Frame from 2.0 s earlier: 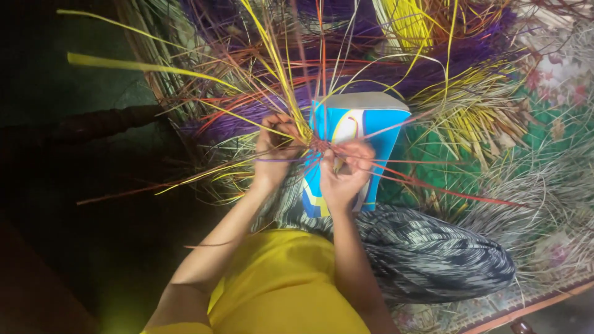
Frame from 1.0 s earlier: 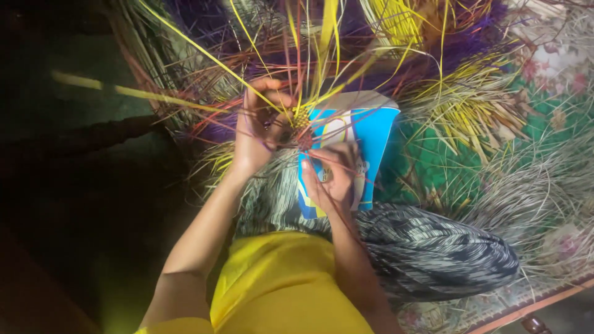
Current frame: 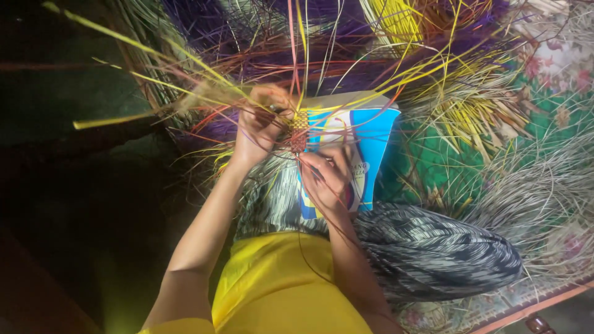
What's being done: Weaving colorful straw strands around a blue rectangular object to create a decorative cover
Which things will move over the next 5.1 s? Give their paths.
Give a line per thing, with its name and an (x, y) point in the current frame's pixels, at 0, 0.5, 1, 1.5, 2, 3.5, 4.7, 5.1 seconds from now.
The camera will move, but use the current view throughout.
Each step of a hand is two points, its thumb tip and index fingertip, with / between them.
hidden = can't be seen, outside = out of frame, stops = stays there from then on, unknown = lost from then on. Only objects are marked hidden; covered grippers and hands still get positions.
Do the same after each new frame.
blue book with colorful cover: (348, 155) (348, 155) (348, 155) (348, 155) (348, 155) (367, 165) (351, 118) (358, 125)
yellow and red woven straw piece: (298, 131) (291, 134) (299, 145) (297, 144) (277, 130) (323, 127) (296, 98) (308, 135)
left hand: (295, 112)/(281, 91) (286, 152)/(284, 95) (299, 164)/(288, 131) (307, 179)/(305, 125) (298, 136)/(272, 124) (343, 145)/(336, 103) (318, 113)/(290, 19) (326, 152)/(306, 89)
right hand: (304, 153)/(299, 158) (309, 158)/(324, 147) (313, 162)/(319, 162) (323, 170)/(321, 160) (328, 165)/(321, 153) (319, 175)/(356, 156) (302, 148)/(288, 131) (329, 170)/(348, 151)

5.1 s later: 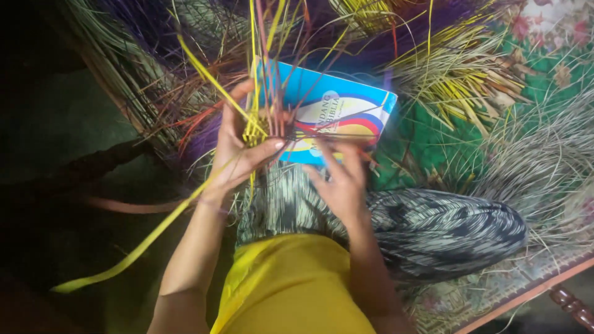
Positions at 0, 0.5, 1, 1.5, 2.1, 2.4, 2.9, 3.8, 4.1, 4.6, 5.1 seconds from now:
blue book with colorful cover: (323, 113) (298, 96) stops
yellow and red woven straw piece: (265, 133) (298, 170) (284, 150) (284, 155) (280, 155) (278, 155) (281, 163) (273, 158) (262, 156) stops
left hand: (286, 147)/(255, 85) (309, 180)/(279, 148) (279, 157)/(250, 134) (284, 163)/(253, 137) (273, 159)/(261, 148) (271, 158)/(252, 149) (283, 166)/(280, 150) (253, 166)/(254, 148) (237, 164)/(232, 153) (249, 154)/(236, 156) (251, 146)/(237, 148)
right hand: (302, 164)/(316, 142) (328, 159)/(357, 140) (320, 148)/(329, 142) (299, 155)/(307, 140) (287, 158)/(296, 151) (289, 154)/(298, 154) (287, 171)/(297, 167) (290, 166)/(297, 168) (281, 160)/(286, 159) (284, 157)/(291, 157) (278, 158)/(281, 160)

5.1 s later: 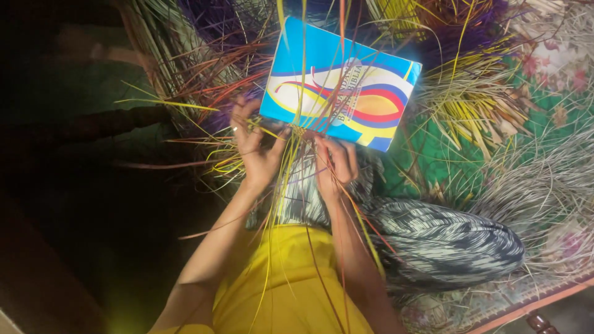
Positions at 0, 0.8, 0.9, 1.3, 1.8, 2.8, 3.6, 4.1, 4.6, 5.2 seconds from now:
blue book with colorful cover: (339, 86) (339, 86) (339, 86) (339, 86) (339, 86) (339, 86) (339, 86) (330, 136) (332, 174) (332, 174)
yellow and red woven straw piece: (302, 134) (303, 134) (303, 134) (304, 135) (307, 135) (311, 142) (304, 136) (281, 162) (285, 114) (336, 118)
left hand: (289, 125)/(278, 124) (290, 132)/(280, 126) (283, 136)/(281, 127) (281, 133)/(284, 128) (285, 132)/(285, 131) (295, 153)/(296, 124) (323, 157)/(289, 121) (303, 186)/(269, 149) (281, 119)/(284, 101) (335, 161)/(342, 91)
right hand: (318, 138)/(321, 140) (321, 134)/(333, 130) (321, 134)/(333, 128) (323, 136)/(333, 127) (324, 136)/(336, 127) (344, 148)/(340, 149) (382, 137)/(405, 123) (355, 186)/(366, 180) (383, 173)/(391, 159) (350, 139)/(342, 112)

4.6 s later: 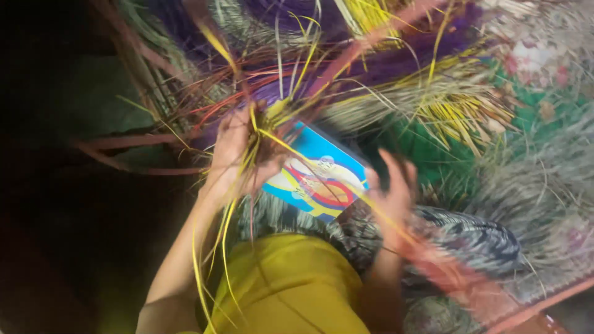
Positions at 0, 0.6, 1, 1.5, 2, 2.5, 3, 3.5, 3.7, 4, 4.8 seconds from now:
yellow and red woven straw piece: (267, 121) (317, 122) (321, 125) (340, 123) (340, 122) (340, 129) (332, 137) (327, 113) (314, 118) (284, 98) (318, 129)
left hand: (263, 126)/(266, 108) (319, 163)/(319, 95) (310, 148)/(315, 104) (340, 169)/(344, 95) (328, 147)/(334, 85) (325, 145)/(323, 128) (330, 134)/(336, 121) (334, 139)/(328, 117) (311, 135)/(306, 120) (294, 116)/(277, 107) (305, 154)/(307, 123)
right hand: (370, 173)/(377, 159) (330, 141)/(323, 116) (301, 173)/(357, 79) (361, 116)/(369, 83) (379, 98)/(338, 77) (314, 132)/(393, 88) (301, 152)/(359, 97) (391, 108)/(391, 94) (418, 121)/(414, 125) (435, 121)/(400, 104) (337, 128)/(336, 126)

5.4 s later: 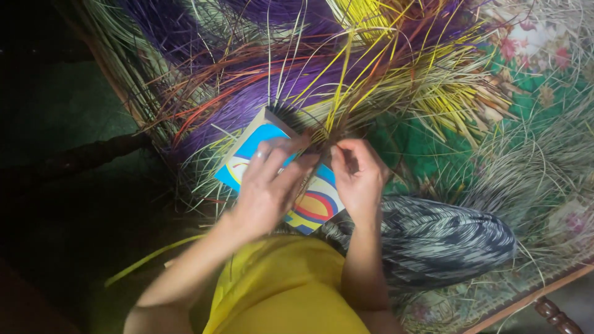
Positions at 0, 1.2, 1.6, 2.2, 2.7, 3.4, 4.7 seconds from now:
yellow and red woven straw piece: (317, 148) (324, 132) (322, 134) (319, 141) (318, 147) (322, 142) (329, 110)
left hand: (317, 167)/(322, 159) (332, 122)/(329, 126) (315, 123)/(314, 127) (319, 133)/(325, 131) (316, 149)/(311, 147) (319, 140)/(320, 137) (322, 98)/(329, 104)
right hand: (337, 148)/(338, 147) (366, 147)/(376, 130) (350, 144)/(347, 142) (338, 153)/(334, 151) (321, 155)/(328, 146) (328, 147)/(331, 147) (340, 109)/(341, 105)

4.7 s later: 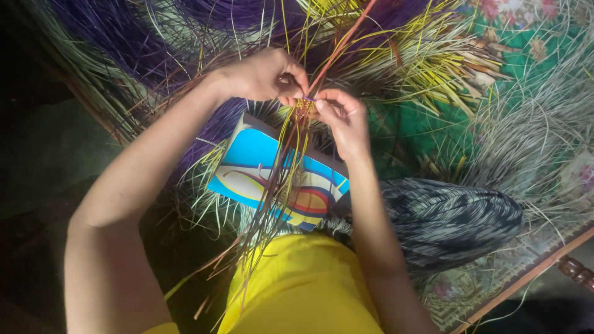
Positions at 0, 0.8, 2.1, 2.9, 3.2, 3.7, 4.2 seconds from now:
yellow and red woven straw piece: (305, 107) (302, 111) (299, 112) (301, 112) (301, 112) (297, 114) (294, 114)
left hand: (295, 95)/(304, 100) (297, 101)/(300, 103) (300, 102)/(304, 101) (302, 105)/(309, 102) (298, 103)/(304, 105) stops
right hand: (317, 103)/(317, 99) (318, 116)/(321, 103) (311, 102)/(317, 86) (308, 104)/(305, 99) (310, 106)/(311, 103) (306, 105)/(306, 102) (297, 113)/(295, 114)

